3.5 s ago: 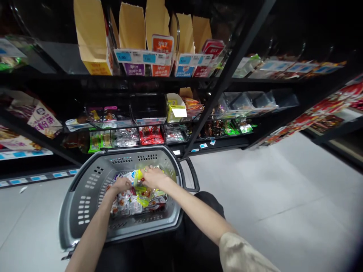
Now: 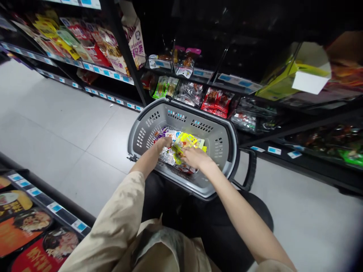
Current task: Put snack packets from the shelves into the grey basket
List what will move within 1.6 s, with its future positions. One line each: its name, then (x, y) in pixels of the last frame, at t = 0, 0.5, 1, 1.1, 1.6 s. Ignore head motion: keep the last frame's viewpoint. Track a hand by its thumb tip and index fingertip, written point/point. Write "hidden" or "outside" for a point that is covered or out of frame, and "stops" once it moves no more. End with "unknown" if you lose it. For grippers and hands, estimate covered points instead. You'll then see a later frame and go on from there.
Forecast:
right hand: (182, 158)/(182, 153) (183, 156)/(182, 151) (183, 156)/(182, 151) (183, 155)/(182, 150) (196, 132)/(196, 128)

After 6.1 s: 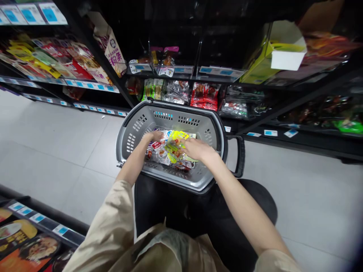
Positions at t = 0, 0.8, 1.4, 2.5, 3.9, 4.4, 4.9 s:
red and white snack packet: (158, 149) (187, 123) (175, 123) hidden hidden hidden hidden
yellow and clear snack packet: hidden hidden hidden hidden hidden (180, 137) (185, 120)
left hand: (162, 142)/(164, 139) (183, 137)/(182, 134) (171, 118)/(173, 118) (168, 141)/(171, 138) (170, 148)/(174, 146) unknown
right hand: (183, 149)/(180, 143) (191, 118)/(197, 116) (189, 130)/(179, 132) unknown

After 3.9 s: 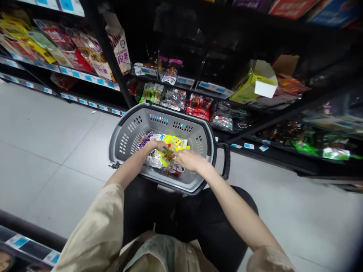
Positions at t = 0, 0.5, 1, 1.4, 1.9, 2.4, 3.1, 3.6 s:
yellow and clear snack packet: hidden (177, 140) (183, 125) (189, 120) (180, 113) (189, 125) (282, 60) (263, 69)
right hand: (176, 159)/(174, 156) (183, 153)/(182, 150) unknown

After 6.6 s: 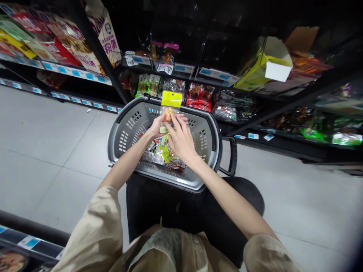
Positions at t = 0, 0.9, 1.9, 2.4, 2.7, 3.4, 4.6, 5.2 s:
yellow and clear snack packet: (170, 110) (182, 125) (273, 59) hidden hidden hidden hidden hidden
purple and white snack packet: hidden hidden hidden hidden hidden hidden (181, 110) (183, 119)
left hand: (168, 110)/(181, 119) (180, 129)/(180, 125) (160, 141)/(161, 140) (152, 143)/(157, 140) unknown
right hand: (171, 137)/(164, 122) (180, 127)/(182, 128) (267, 68)/(277, 47) (178, 153)/(175, 146) (178, 152)/(177, 145) (178, 148)/(177, 144) (188, 110)/(192, 107) (193, 108)/(195, 107)

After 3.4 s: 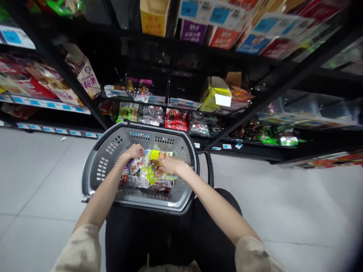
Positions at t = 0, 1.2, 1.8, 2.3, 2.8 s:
purple and white snack packet: hidden (157, 134) (160, 142) (161, 141) outside
left hand: (139, 157)/(143, 157) (148, 137)/(150, 135) (155, 154)/(155, 148) (155, 154)/(155, 150) (156, 152)/(156, 150)
right hand: (160, 169)/(158, 165) (162, 134)/(167, 130) (167, 132)/(169, 130) (165, 140)/(168, 137) outside

